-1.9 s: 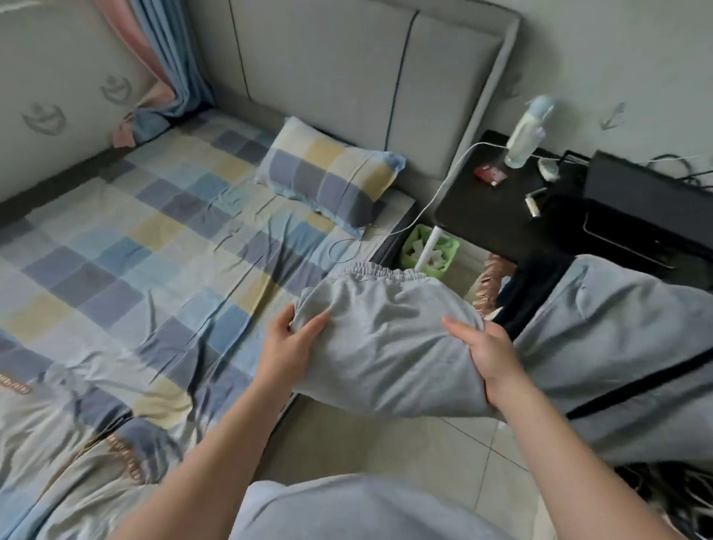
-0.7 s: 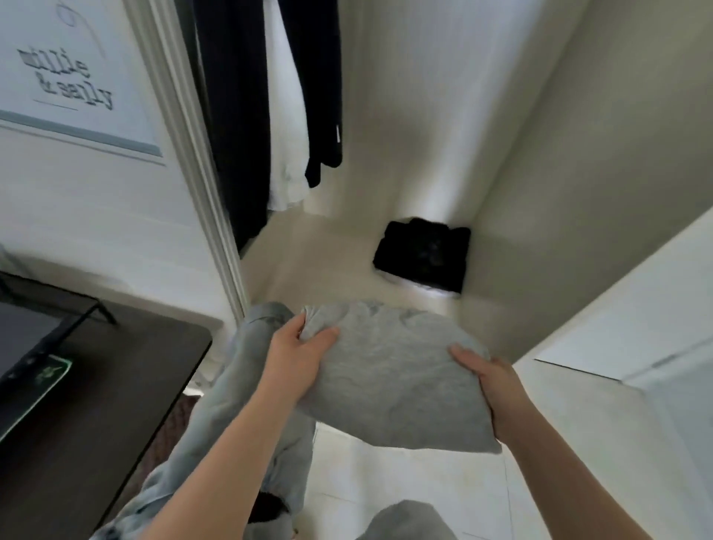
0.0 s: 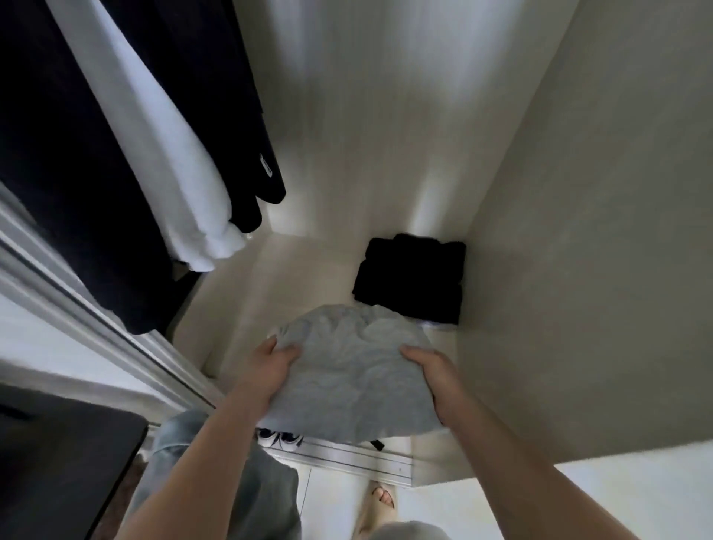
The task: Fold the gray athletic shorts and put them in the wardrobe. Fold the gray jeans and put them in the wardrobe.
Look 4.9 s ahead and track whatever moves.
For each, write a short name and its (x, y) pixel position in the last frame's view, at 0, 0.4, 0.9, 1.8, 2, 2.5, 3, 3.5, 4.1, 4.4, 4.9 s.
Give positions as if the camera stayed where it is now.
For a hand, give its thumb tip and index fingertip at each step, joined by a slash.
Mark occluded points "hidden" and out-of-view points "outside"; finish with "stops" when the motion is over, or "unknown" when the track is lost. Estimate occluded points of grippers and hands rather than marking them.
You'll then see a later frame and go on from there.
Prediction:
gray athletic shorts: (350, 373) (354, 338) (411, 260) (408, 274) (410, 271) (407, 279) stops
left hand: (300, 347)/(301, 342) (314, 322)/(321, 322) (380, 239)/(377, 238) (393, 247)/(381, 246) (388, 241)/(380, 240) (402, 266)/(403, 248) (402, 279)/(397, 257) (374, 358)/(369, 339) (352, 437)/(345, 397) (365, 519)/(339, 464) outside
right hand: (397, 353)/(393, 355) (395, 313)/(389, 322) (449, 257)/(449, 261) (440, 258)/(445, 258) (447, 255)/(460, 252) (418, 265)/(433, 249) (414, 278)/(431, 264) (392, 342)/(405, 331) (405, 407)/(413, 377) (414, 481)/(405, 427) outside

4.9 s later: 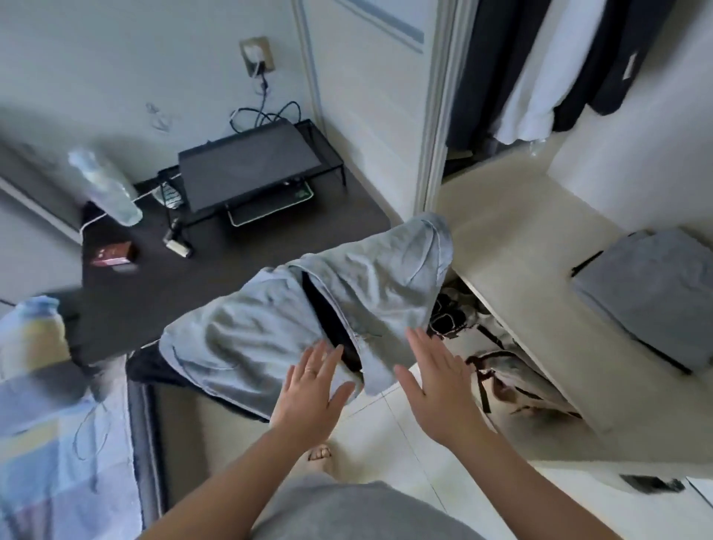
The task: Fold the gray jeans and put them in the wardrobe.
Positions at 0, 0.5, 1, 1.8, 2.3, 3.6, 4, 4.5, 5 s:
gray jeans: (295, 323) (295, 323) (295, 331) (295, 380) (229, 380) hidden hidden outside outside
left hand: (349, 379)/(338, 341) (218, 400)/(208, 379) (203, 375)/(197, 386) (261, 495)/(263, 489) outside unknown
right hand: (399, 362)/(407, 324) (287, 334)/(311, 291) (282, 322)/(291, 321) (287, 478)/(273, 462) (79, 336)/(71, 318) unknown

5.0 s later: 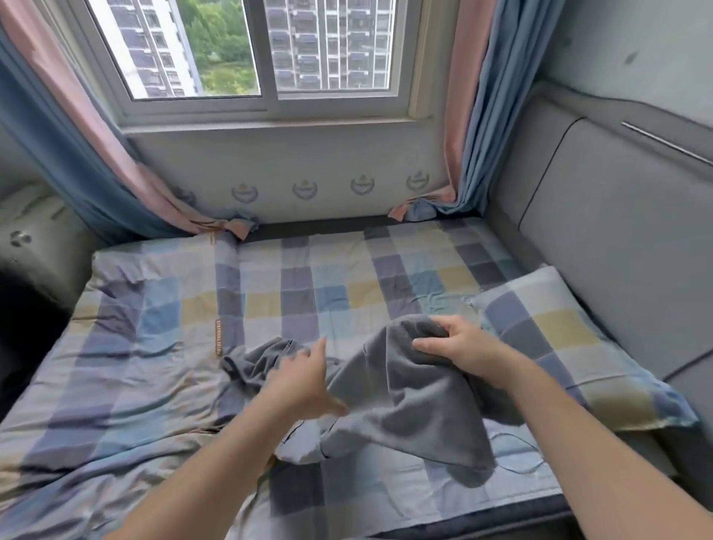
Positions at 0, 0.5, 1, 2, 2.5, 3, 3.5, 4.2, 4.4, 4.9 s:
gray jeans: (390, 401) (418, 376) (342, 379) (383, 372) (376, 383) (371, 372) (404, 383) (393, 405) (355, 399) (349, 395)
left hand: (347, 414)/(328, 344) (401, 383)/(405, 389) (340, 313)/(345, 312) (390, 413)/(367, 367) (355, 315)/(361, 323) (356, 278)/(365, 283) (376, 365)/(357, 338) (327, 322)/(337, 327) (338, 327)/(350, 337) (312, 312)/(325, 317)
right hand: (414, 345)/(403, 340) (436, 285)/(427, 278) (378, 380)/(382, 362) (411, 317)/(403, 320) (414, 304)/(409, 283) (387, 377)/(382, 375) (418, 304)/(405, 306) (440, 310)/(437, 305) (388, 346)/(394, 326) (382, 389)/(384, 388)

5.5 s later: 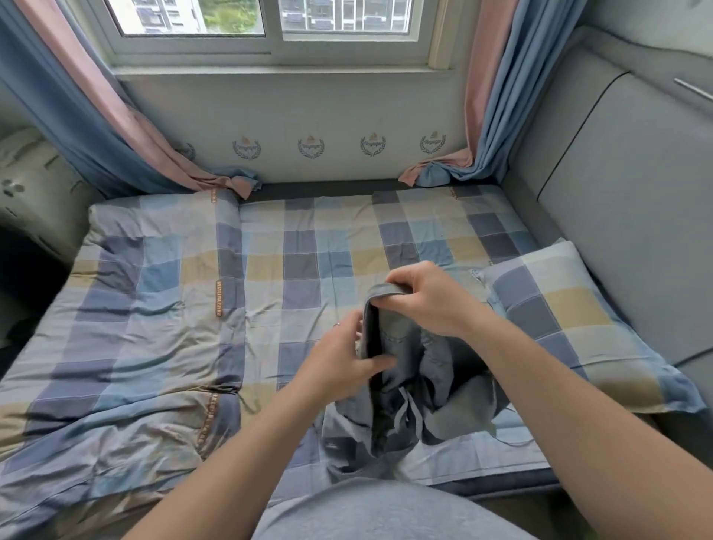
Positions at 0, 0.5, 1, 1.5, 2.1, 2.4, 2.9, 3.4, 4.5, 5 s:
gray jeans: (412, 390) (375, 388) (351, 391) (350, 418) (348, 425) (344, 417) (342, 419) (331, 306) (302, 4) (282, 73)
left hand: (393, 355)/(380, 313) (331, 300)/(344, 301) (236, 336)/(252, 318) (201, 417)/(208, 409) (218, 440)/(244, 420) (239, 428)/(248, 417) (225, 420)/(223, 426) (182, 210)/(183, 221) outside outside
right hand: (369, 298)/(385, 309) (387, 354)/(393, 352) (462, 341)/(444, 330) (498, 373)/(490, 363) (467, 385)/(455, 382) (447, 401)/(442, 390) (449, 378)/(455, 387) (462, 166)/(470, 182) outside outside

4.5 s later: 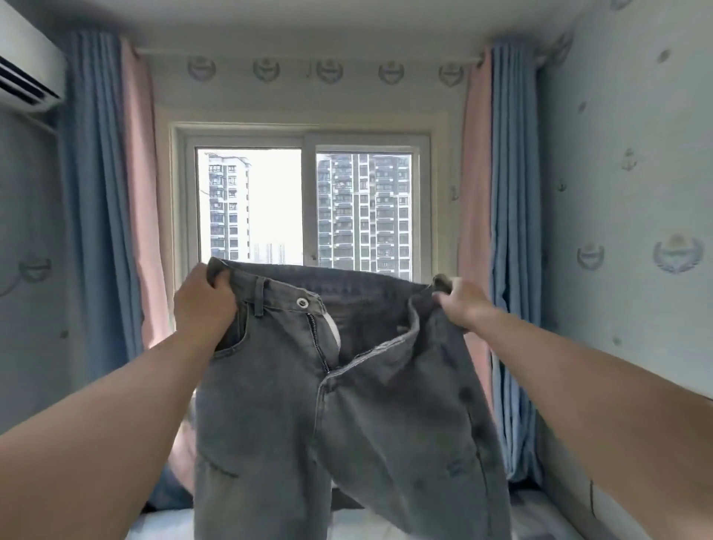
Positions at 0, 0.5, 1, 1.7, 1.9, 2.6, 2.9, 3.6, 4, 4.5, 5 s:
gray jeans: (345, 418) (330, 452) (330, 441) (355, 404) (346, 404) (214, 396) (168, 395) outside outside outside outside
left hand: (219, 271)/(219, 280) (225, 307)/(220, 312) (278, 306)/(279, 306) (315, 322)/(321, 300) (281, 302)/(286, 283) (104, 262)/(112, 262) (13, 262)/(23, 240) outside outside outside outside
right hand: (433, 286)/(437, 287) (415, 304)/(416, 309) (375, 301)/(365, 318) (331, 265)/(335, 274) (354, 300)/(371, 318) (200, 264)/(209, 265) (157, 246)/(155, 230) outside outside outside outside

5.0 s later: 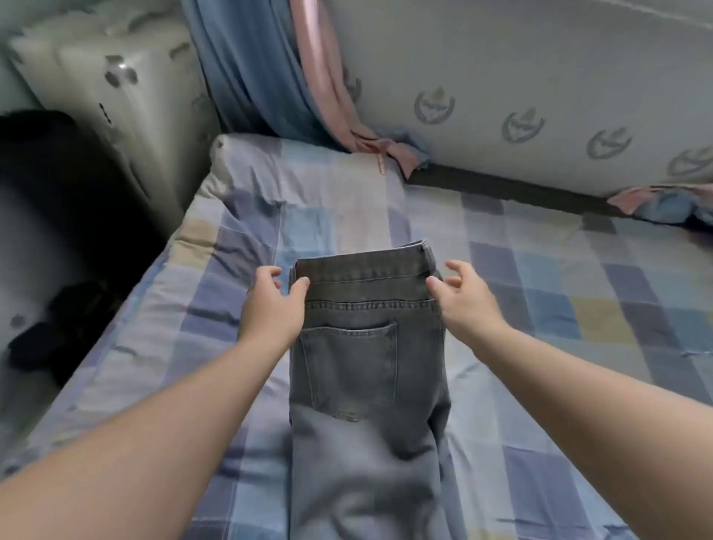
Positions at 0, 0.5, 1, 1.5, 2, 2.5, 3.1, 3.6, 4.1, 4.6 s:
gray jeans: (368, 406) (368, 469) (368, 469) (361, 496) (356, 508) (363, 510) outside outside outside outside
left hand: (304, 279)/(284, 276) (339, 491)/(321, 461) outside outside outside outside outside unknown
right hand: (427, 276)/(436, 271) (397, 454)/(411, 427) outside outside outside outside outside unknown

